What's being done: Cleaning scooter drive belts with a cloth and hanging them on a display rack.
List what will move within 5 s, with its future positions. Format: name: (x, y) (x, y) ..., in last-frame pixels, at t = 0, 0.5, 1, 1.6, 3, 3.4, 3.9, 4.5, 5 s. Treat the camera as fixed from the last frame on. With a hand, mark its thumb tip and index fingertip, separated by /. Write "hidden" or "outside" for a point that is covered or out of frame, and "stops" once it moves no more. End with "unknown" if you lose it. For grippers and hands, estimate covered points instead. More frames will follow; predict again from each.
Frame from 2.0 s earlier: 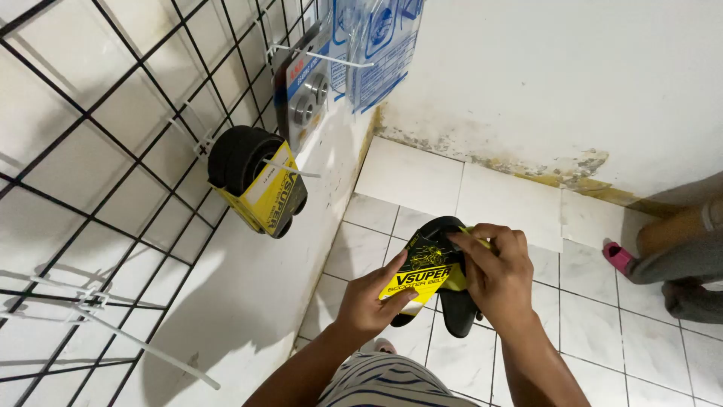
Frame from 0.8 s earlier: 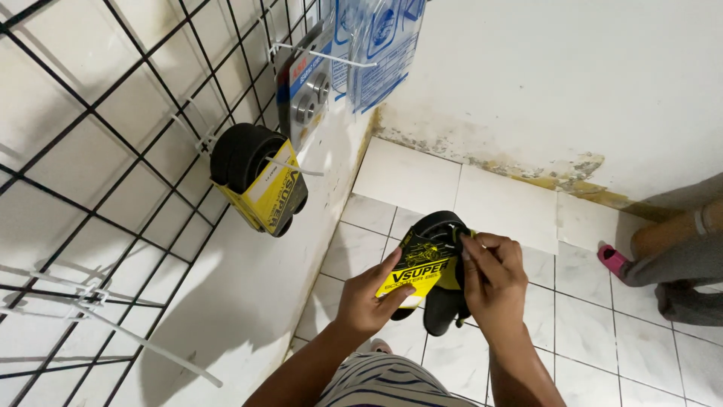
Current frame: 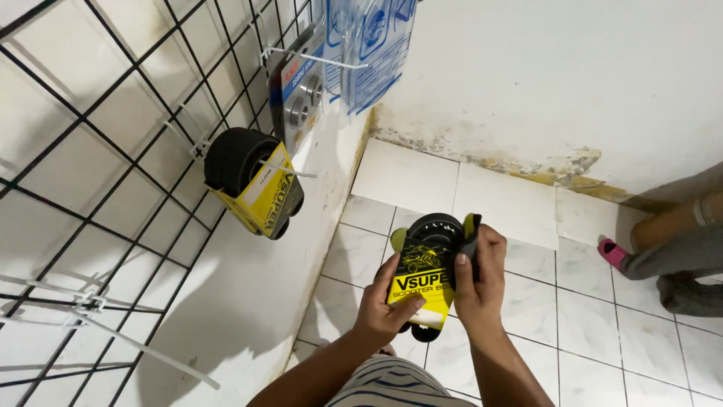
black scooter belt in yellow VSUPER sleeve: (425, 276) (422, 274) (419, 260) (426, 267) (417, 282) (416, 283) (418, 288) (418, 277) (419, 273)
yellow and dark grey cleaning cloth: (469, 243) (392, 246) (389, 236) (411, 225) (446, 299) (453, 307) (450, 300) (448, 294) (453, 288)
left hand: (419, 301)/(402, 254) (415, 301)/(399, 264) (419, 285)/(401, 251) (431, 299)/(415, 244) (407, 314)/(419, 271) (408, 315)/(418, 269) (408, 320)/(421, 274) (409, 307)/(421, 260) (413, 300)/(423, 264)
right hand: (460, 255)/(467, 222) (450, 265)/(450, 239) (446, 251)/(452, 231) (452, 282)/(439, 250) (443, 247)/(440, 233) (447, 251)/(443, 235) (455, 250)/(450, 238) (440, 251)/(431, 243) (447, 228)/(439, 227)

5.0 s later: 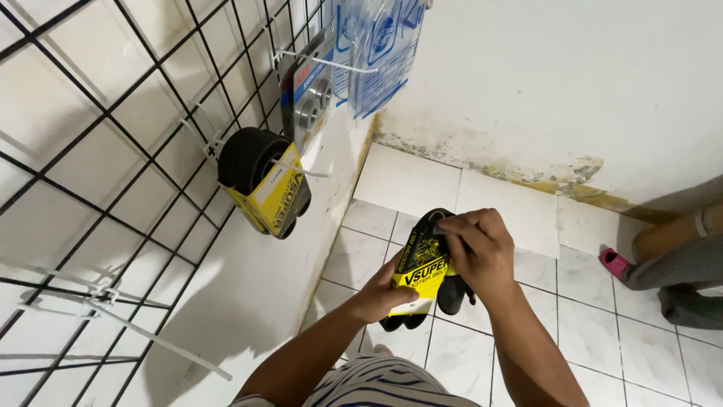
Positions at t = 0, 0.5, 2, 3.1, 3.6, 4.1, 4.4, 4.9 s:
black scooter belt in yellow VSUPER sleeve: (420, 271) (414, 249) (436, 233) (440, 241) (440, 261) (439, 259) (439, 252) (431, 244)
yellow and dark grey cleaning cloth: (454, 285) (456, 275) (458, 263) (461, 268) (469, 270) (468, 271) (451, 280) (435, 291)
left hand: (414, 297)/(425, 262) (413, 282)/(420, 242) (405, 264)/(398, 228) (416, 273)/(413, 243) (423, 283)/(430, 257) (414, 280)/(421, 255) (411, 280)/(414, 254) (411, 278)/(406, 250)
right hand: (449, 225)/(441, 224) (462, 229)/(462, 221) (450, 261)/(472, 231) (482, 220)/(473, 204) (454, 251)/(444, 221) (471, 229)/(462, 209) (479, 219)/(469, 198) (475, 217)/(472, 191)

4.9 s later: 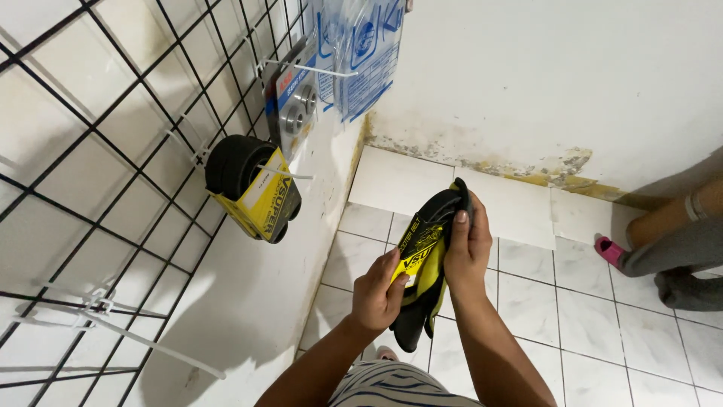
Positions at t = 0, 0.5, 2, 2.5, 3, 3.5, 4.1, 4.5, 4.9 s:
black scooter belt in yellow VSUPER sleeve: (424, 242) (423, 248) (403, 261) (409, 264) (400, 264) stops
yellow and dark grey cleaning cloth: (429, 288) (433, 282) (435, 276) (442, 269) (434, 283) (449, 280) (451, 280) (447, 286) (444, 284)
left hand: (406, 277)/(400, 250) (407, 283)/(400, 256) (400, 278)/(390, 259) (406, 278)/(401, 259) (396, 272)/(392, 256) (390, 274)/(386, 257) stops
right hand: (465, 214)/(461, 188) (476, 216)/(454, 196) (436, 264)/(432, 239) (453, 264)/(449, 232) (443, 265)/(429, 249) (458, 255)/(445, 243) (464, 255)/(451, 246) (451, 263)/(439, 257) (453, 270)/(444, 262)

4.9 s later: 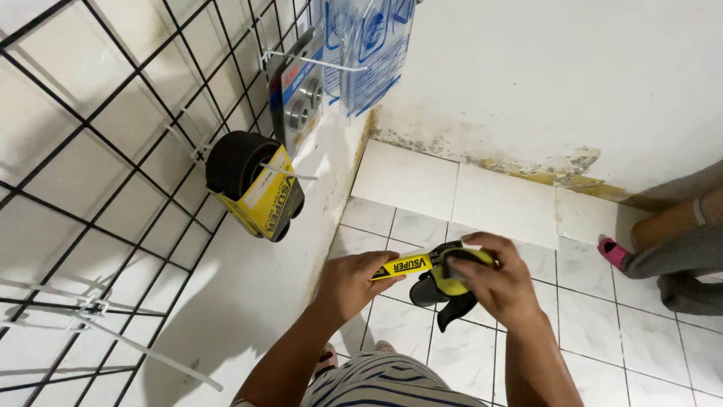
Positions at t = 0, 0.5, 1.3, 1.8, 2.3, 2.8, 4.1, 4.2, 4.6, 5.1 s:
black scooter belt in yellow VSUPER sleeve: (407, 265) (410, 266) (407, 260) (404, 258) (404, 255) (409, 262) (408, 272) (407, 270) (420, 291) (417, 300)
yellow and dark grey cleaning cloth: (451, 284) (438, 288) (432, 284) (436, 273) (428, 282) (451, 262) (447, 246) (444, 248) (457, 253) (464, 289)
left hand: (395, 274)/(393, 255) (405, 278)/(400, 258) (410, 278)/(401, 260) (405, 277)/(397, 261) (404, 274)/(395, 258) (402, 272)/(396, 265) (397, 271)/(407, 274) (395, 267)/(408, 272) (413, 297)/(412, 297) (406, 309)/(408, 304)
right hand: (461, 270)/(451, 262) (455, 263)/(456, 241) (451, 248)/(450, 222) (438, 246)/(444, 240) (437, 244)/(440, 223) (463, 229)/(464, 224) (444, 247)/(441, 222) (442, 253)/(439, 229) (491, 270)/(434, 227) (465, 313)/(440, 267)

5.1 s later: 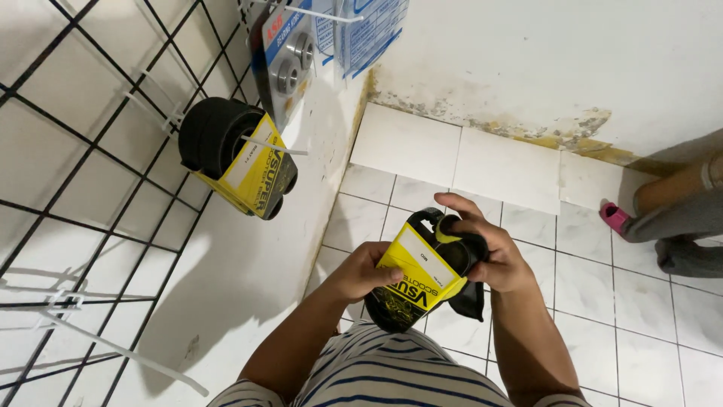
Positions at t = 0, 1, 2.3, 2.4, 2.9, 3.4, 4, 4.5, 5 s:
black scooter belt in yellow VSUPER sleeve: (417, 270) (419, 256) (407, 226) (405, 226) (405, 231) (411, 229) stops
yellow and dark grey cleaning cloth: (467, 260) (476, 227) (475, 245) (471, 246) (433, 242) (436, 245) (437, 248) (432, 239) (435, 247)
left hand: (405, 279)/(408, 274) (412, 262)/(414, 265) (410, 252)/(398, 223) (410, 254)/(398, 223) (413, 253)/(403, 224) (413, 250)/(403, 222) (409, 246)/(399, 216) stops
right hand: (467, 285)/(442, 236) (467, 254)/(465, 205) (422, 228)/(431, 196) (412, 237)/(421, 198) (426, 227)/(411, 203) (436, 210)/(421, 190) (442, 219)/(429, 193) (432, 225)/(412, 201) (443, 216)/(429, 186)

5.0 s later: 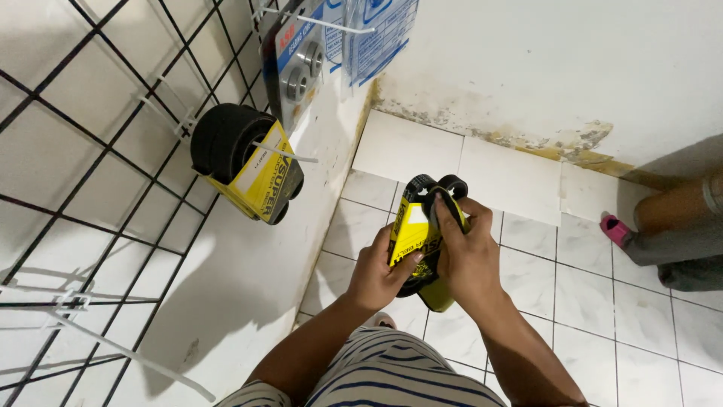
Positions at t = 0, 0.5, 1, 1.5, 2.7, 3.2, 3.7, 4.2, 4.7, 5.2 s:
yellow and dark grey cleaning cloth: (438, 258) (443, 264) (444, 265) (442, 268) (451, 259) (453, 262) (448, 237) (449, 255) (451, 250) (444, 242)
right hand: (447, 227)/(433, 197) (448, 227)/(437, 195) (444, 230)/(431, 201) (444, 228)/(429, 202) (457, 224)/(447, 196) (463, 232)/(454, 196) (457, 232)/(446, 200) (452, 227)/(442, 193) (448, 225)/(449, 190) (442, 231)/(430, 205)

